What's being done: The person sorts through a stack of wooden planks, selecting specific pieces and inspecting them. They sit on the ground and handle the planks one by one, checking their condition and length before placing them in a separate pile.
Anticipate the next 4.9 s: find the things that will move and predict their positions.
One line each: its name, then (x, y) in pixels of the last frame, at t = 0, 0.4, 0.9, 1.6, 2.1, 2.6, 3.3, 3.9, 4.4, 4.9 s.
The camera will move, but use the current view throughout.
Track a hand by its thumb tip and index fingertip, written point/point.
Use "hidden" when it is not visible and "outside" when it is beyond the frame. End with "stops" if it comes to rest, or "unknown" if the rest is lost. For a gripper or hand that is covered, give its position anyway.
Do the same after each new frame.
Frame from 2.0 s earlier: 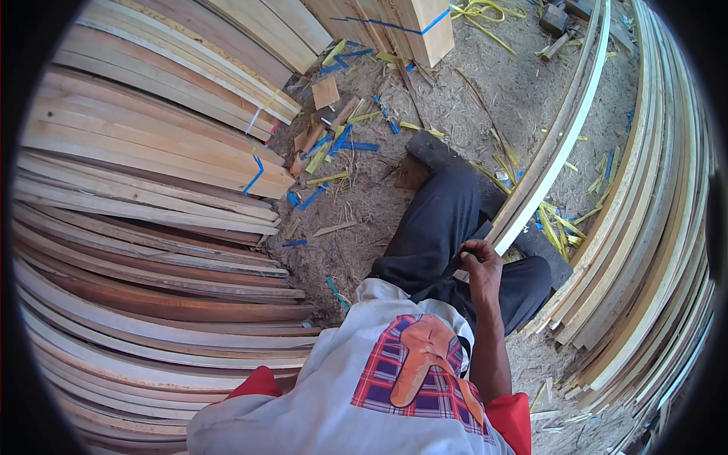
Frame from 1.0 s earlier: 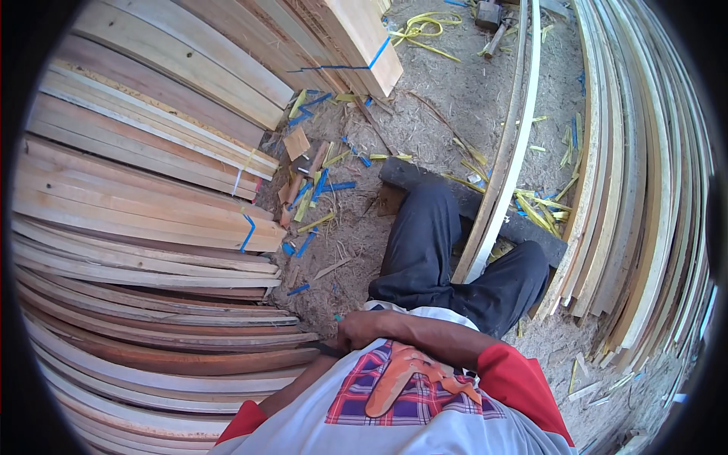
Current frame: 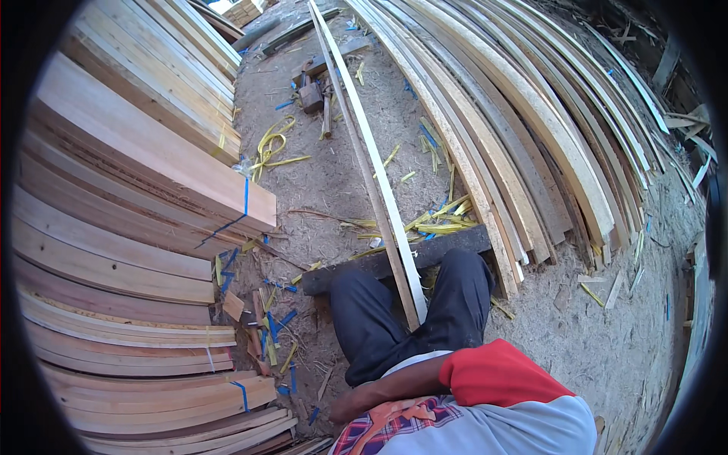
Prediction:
bundle of long wooden slats: (371, 171) (371, 171) (371, 171) (371, 171) (371, 171) (371, 171) (375, 179) (385, 213) (380, 201) (376, 193)
light tan wooden slat: hidden (449, 132) (460, 117) (408, 135) (381, 143) (373, 152) (365, 175) (380, 218) (373, 201) (368, 193)
left hand: (354, 398)/(357, 395) (342, 404)/(344, 402) (328, 325)/(329, 323) (449, 247)/(466, 260) (417, 215)/(441, 225) (416, 237)/(406, 229) (409, 279)/(400, 277) (413, 298)/(403, 294) (414, 295)/(410, 292) (407, 279)/(401, 278)
right hand: (343, 426)/(336, 420) (490, 248)/(497, 247) (512, 252)/(518, 244) (485, 379)/(488, 379) (483, 376)/(486, 378) (435, 317)/(436, 310) (416, 286)/(422, 287) (415, 287)/(420, 291) (418, 286)/(419, 296) (410, 270)/(409, 283)

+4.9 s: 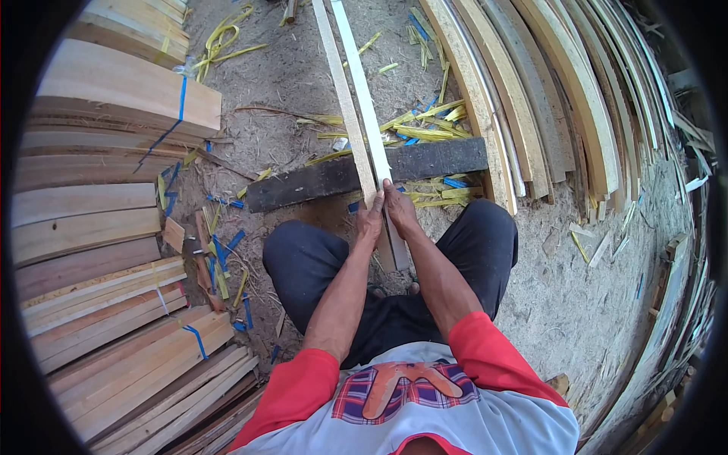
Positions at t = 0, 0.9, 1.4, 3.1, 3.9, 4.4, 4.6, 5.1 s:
bundle of long wooden slats: (349, 80) (331, 54) (330, 36) (340, 39) (335, 44) (346, 62) (351, 68) (354, 96)
light tan wooden slat: (339, 80) (324, 55) (322, 34) (330, 38) hidden hidden hidden hidden
pinkish tan wooden slat: hidden (490, 42) (469, 31) (410, 37) (334, 51) (341, 68) (344, 74) (345, 101)
left hand: (381, 192)/(373, 189) (377, 205)/(369, 202) (374, 207)/(363, 209) (390, 198)/(381, 193) (385, 200)/(376, 194) (362, 193)/(378, 191) (396, 191)/(359, 173) (388, 196)/(356, 183)
right hand: (386, 180)/(382, 195) (421, 161)/(408, 168) (513, 167)/(523, 161) (475, 295)/(472, 301) (377, 235)/(392, 220) (378, 239)/(396, 210) (378, 235)/(399, 208) (406, 258)/(401, 262)

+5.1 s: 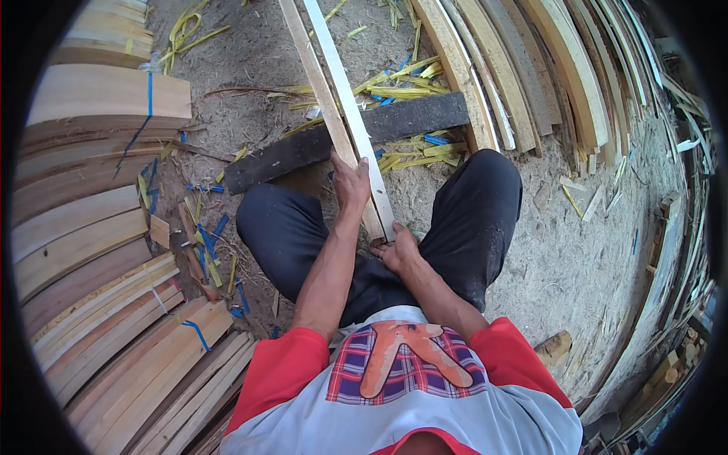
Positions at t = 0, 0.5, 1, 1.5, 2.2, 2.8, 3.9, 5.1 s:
bundle of long wooden slats: (321, 63) (319, 46) (308, 28) (305, 21) (306, 12) (299, 16) (302, 4) (301, 13)
pinkish tan wooden slat: (312, 68) (308, 45) (297, 30) (293, 26) (294, 17) (290, 20) (293, 14) (294, 22)
rough brown wooden slat: hidden (534, 44) (488, 26) outside outside outside outside (445, 25)
left hand: (366, 159)/(332, 150) (361, 170)/(330, 164) (360, 171)/(325, 167) (361, 170)/(326, 166) (365, 163)/(331, 156) (363, 162)/(330, 157) (367, 159)/(333, 151) (366, 165)/(334, 159)
right hand: (393, 221)/(388, 226) (395, 220)/(384, 223) (533, 155)/(540, 143) (530, 151)/(495, 127) (422, 95)/(418, 95) (520, 115)/(440, 70) (436, 131)/(439, 121) (490, 319)/(503, 312)

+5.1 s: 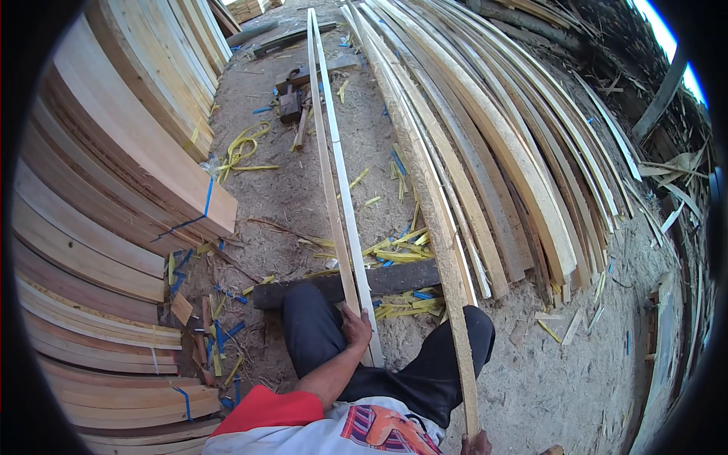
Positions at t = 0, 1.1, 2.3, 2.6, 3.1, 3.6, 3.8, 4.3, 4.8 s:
bundle of long wooden slats: (336, 182) (338, 183) (340, 206) (336, 185) (338, 201) (334, 191) (334, 186) (335, 188) (332, 199)
pinkish tan wooden slat: (330, 188) (332, 183) (333, 206) (330, 186) hidden hidden hidden hidden hidden
rough brown wooden slat: (432, 205) (354, 194) (348, 216) (344, 190) (346, 201) (341, 192) (343, 187) (343, 189) (340, 199)
thin whitish wooden slat: hidden hidden hidden (427, 164) (439, 172) (433, 168) (427, 168) (388, 178) (427, 223)
right hand: (463, 436)/(477, 431) (374, 321)/(389, 314) (369, 339)/(379, 338) (369, 336)/(378, 336) (481, 286)/(485, 285) (476, 294)/(475, 297) (478, 283)/(453, 289) (416, 329)/(406, 320) (450, 417)/(460, 420)

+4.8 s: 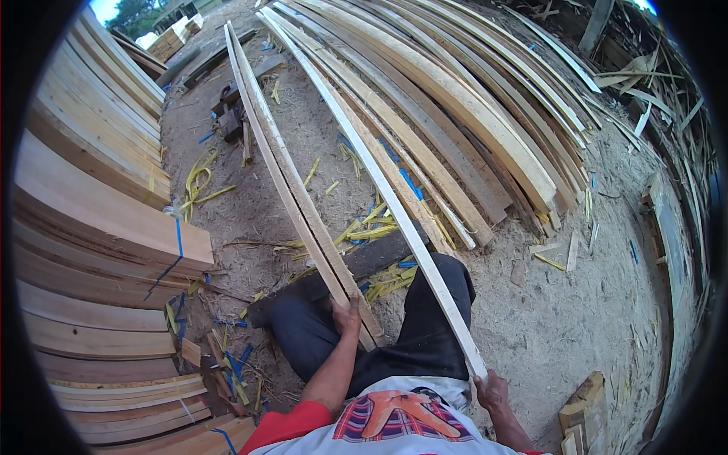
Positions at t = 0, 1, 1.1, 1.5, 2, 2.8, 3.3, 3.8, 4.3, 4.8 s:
bundle of long wooden slats: (290, 199) (285, 174) (282, 179) (290, 180) (308, 217) (303, 208) (299, 194) (291, 186) (285, 178) (289, 181)
rough brown wooden slat: (298, 197) (293, 174) (290, 179) (297, 183) hidden hidden hidden hidden hidden hidden
thin whitish wooden slat: (387, 193) (332, 161) (326, 165) (309, 178) (327, 220) (318, 214) (304, 193) (299, 186) (295, 175) (299, 178)
pale white wooden slat: (387, 142) (387, 142) (387, 142) (387, 142) (387, 142) (387, 142) (389, 136) (382, 124) (333, 147) (367, 166)
right hand: (473, 378)/(485, 377) (464, 361)/(473, 359) (452, 351)/(462, 349) (370, 301)/(378, 295) (370, 316)/(375, 302) (368, 328)/(376, 315) (459, 233)/(469, 226) (460, 226)/(457, 229) (458, 342)/(453, 341) (485, 390)/(498, 386)

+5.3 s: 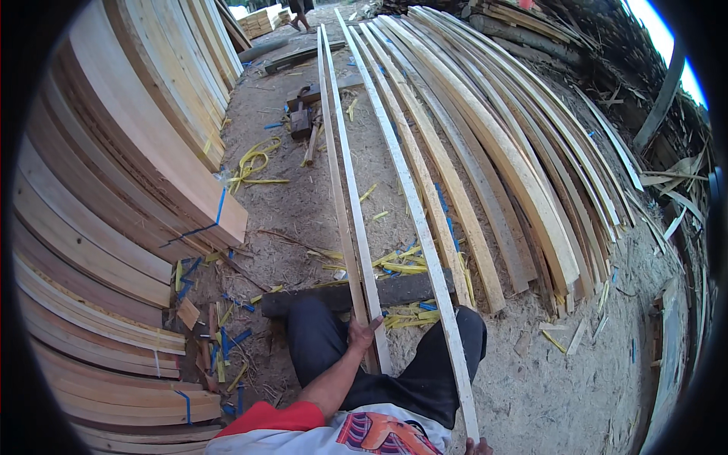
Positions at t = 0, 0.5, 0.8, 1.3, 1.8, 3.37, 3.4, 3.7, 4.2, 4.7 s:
bundle of long wooden slats: (346, 193) (342, 187) (348, 190) (349, 201) (354, 245) (342, 171) (341, 171) (337, 170) (336, 128) (327, 104)
thin whitish wooden slat: (354, 193) (350, 193) (353, 196) (358, 202) (363, 250) hidden hidden hidden hidden hidden
pale white wooden slat: (416, 205) (383, 208) (362, 201) (345, 207) (347, 249) hidden hidden hidden hidden hidden
left hand: (382, 318)/(365, 305) (380, 319)/(363, 306) (387, 320)/(361, 309) (356, 312)/(368, 309) (378, 320)/(362, 307) (356, 208)/(335, 210) (357, 209)/(336, 211) (354, 217)/(330, 216) (364, 225)/(336, 218) (326, 94)/(313, 105)
right hand: (466, 439)/(476, 439) (454, 428)/(462, 433) (403, 361)/(408, 375) (372, 354)/(385, 327) (379, 345)/(386, 330) (361, 372)/(388, 349) (361, 374)/(388, 351) (380, 309)/(394, 314) (325, 139)/(344, 124) (325, 145)/(339, 129)

